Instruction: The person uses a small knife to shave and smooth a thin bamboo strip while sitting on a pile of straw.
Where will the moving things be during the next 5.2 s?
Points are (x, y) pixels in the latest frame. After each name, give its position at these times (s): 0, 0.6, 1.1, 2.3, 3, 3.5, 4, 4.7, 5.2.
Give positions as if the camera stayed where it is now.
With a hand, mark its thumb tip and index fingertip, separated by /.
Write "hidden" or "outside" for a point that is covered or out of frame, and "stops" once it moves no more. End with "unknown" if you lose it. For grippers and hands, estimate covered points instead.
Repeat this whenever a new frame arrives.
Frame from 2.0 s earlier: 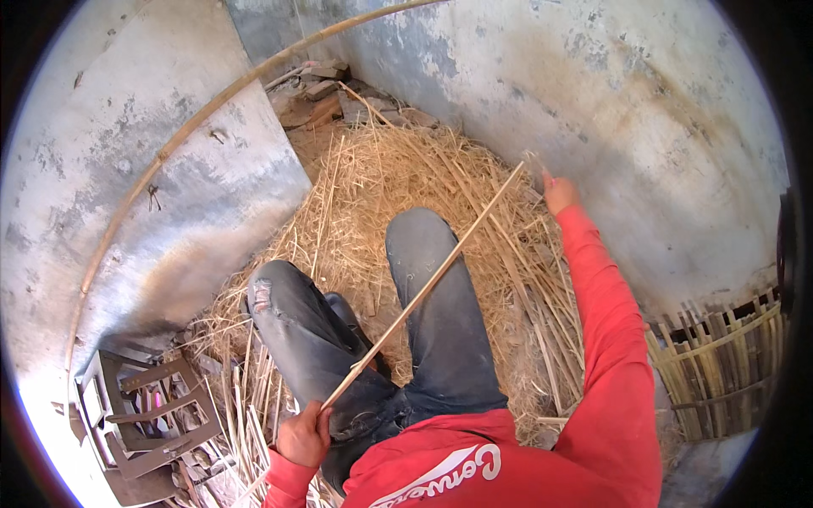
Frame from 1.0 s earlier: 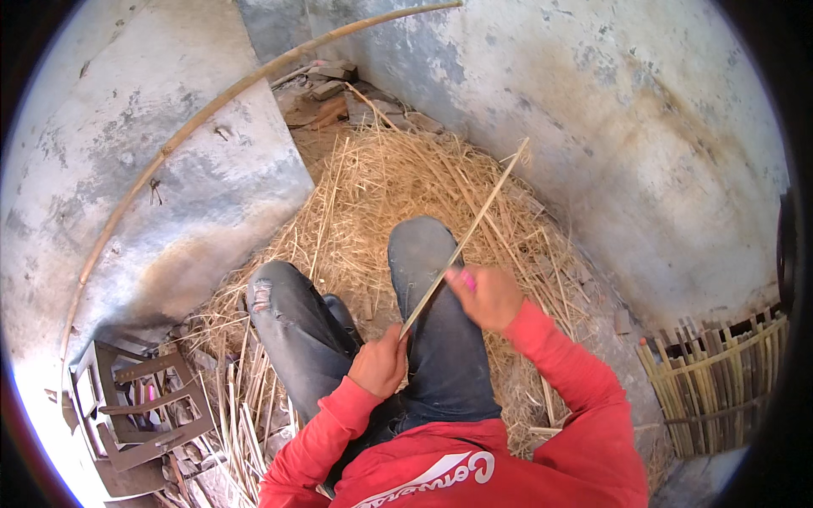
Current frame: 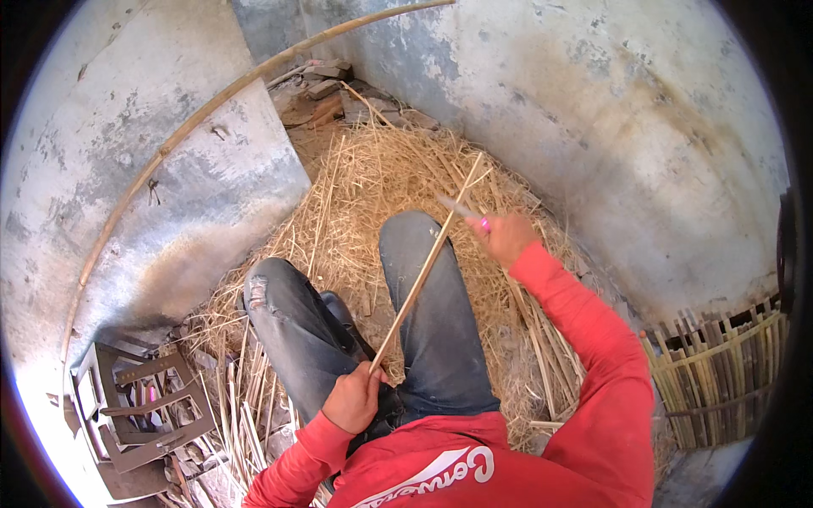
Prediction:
thin pale bamboo strip: (422, 279) (421, 288) (412, 298) (402, 306) (405, 309) (415, 295) (424, 282) (438, 250) (434, 273)
small knife with pink handle: (470, 217) (463, 252) (484, 188) (520, 194) (488, 195) (469, 209) (465, 228) (414, 296) (506, 166)
left hand: (377, 372)/(381, 375) (365, 386)/(368, 393) (366, 394)/(371, 409) (337, 406)/(339, 410) (340, 408)/(341, 407) (344, 396)/(345, 394) (358, 380)/(356, 373) (387, 335)/(388, 343) (388, 348)/(391, 369)
right hand: (469, 222)/(488, 234) (452, 253)/(476, 268) (479, 194)/(501, 214) (514, 189)/(523, 204) (488, 201)/(500, 221) (475, 215)/(488, 232) (467, 229)/(477, 242) (421, 299)/(429, 299) (512, 172)/(508, 150)

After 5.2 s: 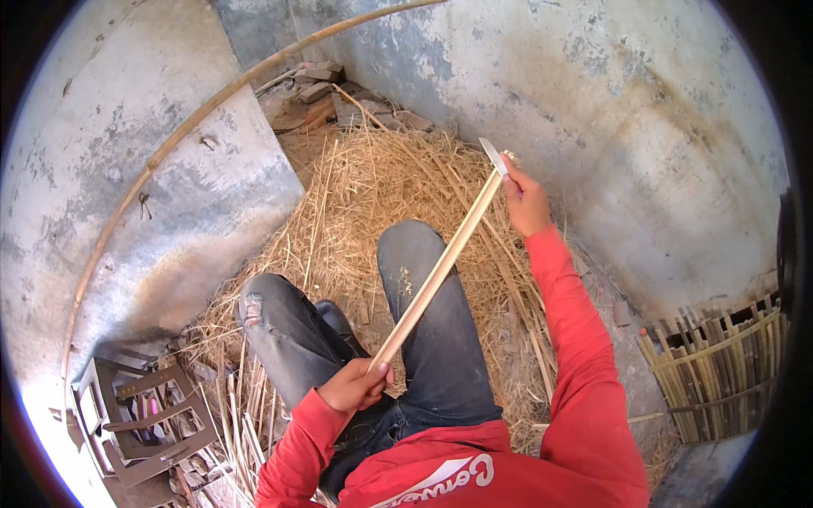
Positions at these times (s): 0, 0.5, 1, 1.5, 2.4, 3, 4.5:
thin pale bamboo strip: (431, 284) (434, 286) (441, 274) (431, 276) (428, 284) (413, 308) (439, 277)
small knife with pink handle: (502, 170) (442, 257) (491, 222) (500, 184) (462, 272) (469, 247) (444, 315)
left hand: (386, 363)/(390, 383) (390, 363)/(390, 385) (386, 355)/(387, 379) (378, 358)/(377, 384) (381, 362)/(378, 386) (341, 419)/(343, 412) (383, 369)/(387, 364)
right hand: (509, 176)/(504, 153) (455, 276)/(439, 254) (497, 235)/(493, 218) (508, 194)/(502, 174) (474, 280)/(459, 259) (482, 250)/(473, 231) (438, 322)/(425, 298)

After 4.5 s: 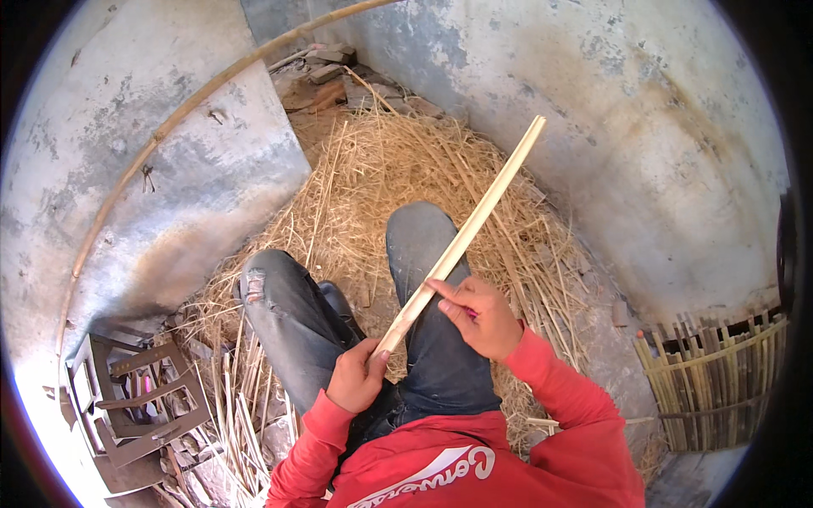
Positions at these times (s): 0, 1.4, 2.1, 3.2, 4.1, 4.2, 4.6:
thin pale bamboo strip: (447, 262) (433, 286) (448, 236) (435, 244) (429, 262) (427, 262) (425, 274)
small knife with pink handle: (451, 300) (552, 190) (461, 311) (459, 307) (454, 312) (454, 308) (517, 247)
left hand: (385, 352)/(389, 348) (356, 381)/(357, 375) (397, 324)/(390, 327) (371, 351)/(373, 355) (363, 370)/(361, 374) (363, 370)/(361, 373) (353, 390)/(356, 397)
right hand: (445, 306)/(433, 281) (547, 196)/(548, 182) (456, 320)/(478, 330) (455, 317)/(478, 326) (451, 322)/(475, 327) (455, 312)/(478, 319) (511, 254)/(523, 280)

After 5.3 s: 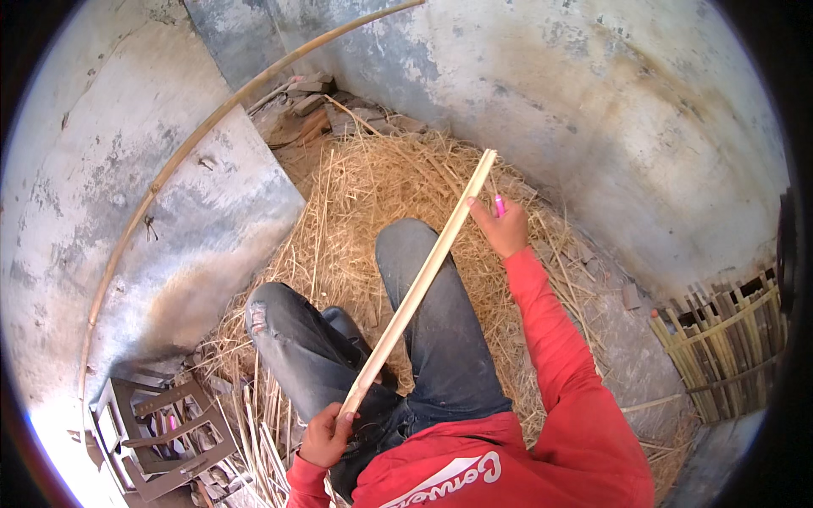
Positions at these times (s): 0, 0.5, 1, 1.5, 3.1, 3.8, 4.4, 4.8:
thin pale bamboo strip: (415, 293) (407, 308) (406, 306) (407, 306) stops
small knife with pink handle: (498, 199) (512, 193) (506, 219) (502, 231) (501, 249) (508, 227) (468, 290) (470, 289)
left hand: (350, 414)/(355, 419) (332, 424)/(334, 425) (329, 422)/(333, 423) (328, 420)/(334, 424) (328, 417)/(334, 421) (333, 415)/(337, 417) stops
right hand: (470, 201)/(492, 222) (512, 199)/(512, 179) (510, 228)/(506, 208) (508, 238)/(502, 221) (508, 257)/(503, 237) (509, 240)/(505, 222) (478, 300)/(471, 289) (473, 310)/(465, 290)

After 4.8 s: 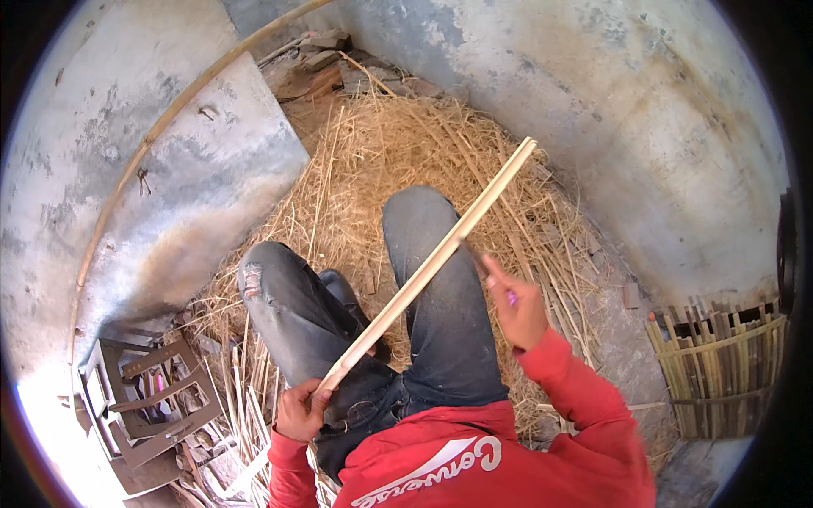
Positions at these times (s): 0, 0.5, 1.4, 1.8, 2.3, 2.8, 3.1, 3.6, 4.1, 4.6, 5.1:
thin pale bamboo strip: (419, 278) (420, 283) (437, 264) (397, 293) (343, 138) (586, 109) (555, 136) (438, 168) (434, 175) (431, 177) (427, 174)
small knife with pink handle: (484, 268) (463, 298) (490, 291) (481, 254) (532, 192) (633, 134) (633, 114) (526, 255) (461, 320) (456, 306) (455, 311)
left hand: (327, 389)/(331, 389) (335, 389)/(340, 387) (377, 355)/(378, 361) (343, 325)/(325, 328) (351, 343)/(298, 328) (483, 326)/(463, 264) (433, 318)/(432, 294) (400, 330)/(408, 336) (411, 325)/(418, 329) (407, 325)/(413, 331) (402, 325)/(411, 333)
right hand: (485, 291)/(479, 268) (463, 323)/(453, 300) (482, 306)/(484, 281) (472, 274)/(494, 256) (489, 220)/(508, 222) (628, 58)/(647, 88) (623, 47)/(639, 71) (475, 275)/(484, 286) (456, 328)/(485, 332) (451, 316)/(486, 312) (449, 321)/(482, 322)

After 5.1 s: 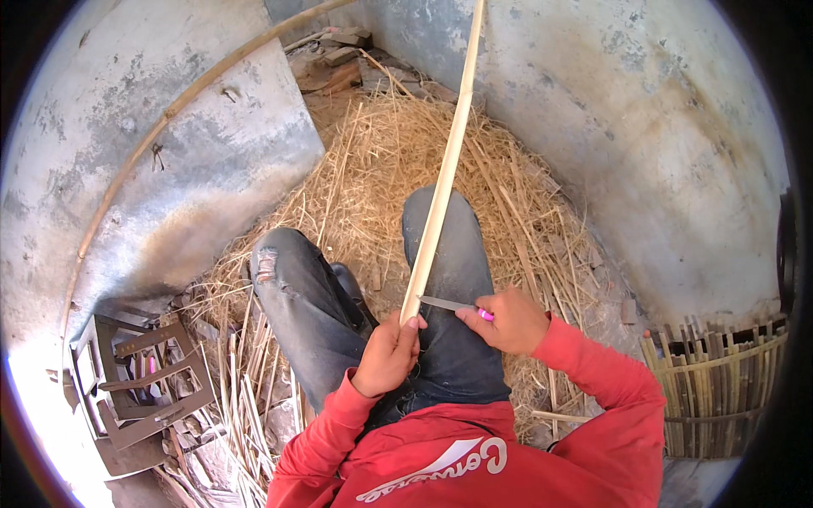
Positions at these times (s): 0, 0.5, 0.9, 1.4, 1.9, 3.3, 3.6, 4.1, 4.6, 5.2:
thin pale bamboo strip: (447, 174) (442, 181) (444, 182) (445, 181) (450, 192) (453, 203) (457, 210) (457, 206) (461, 212) (460, 216)
small knife with pink handle: (465, 309) (465, 286) (479, 301) (472, 309) (490, 287) (510, 226) (484, 280) (482, 283) (482, 286) (539, 215)
left hand: (413, 319)/(421, 328) (409, 318)/(419, 330) (410, 318)/(421, 329) (416, 320)/(426, 330) (406, 340)/(414, 354) (385, 372)/(392, 383) (373, 386)/(380, 398) (373, 387)/(378, 399) (361, 398)/(366, 410) (353, 403)/(358, 415)
right hand: (459, 318)/(490, 321) (461, 301)/(491, 286) (485, 313)/(500, 310) (469, 322)/(500, 325) (489, 298)/(516, 308) (503, 239)/(517, 254) (485, 288)/(508, 297) (480, 287)/(505, 299) (482, 293)/(505, 305) (532, 221)/(542, 241)

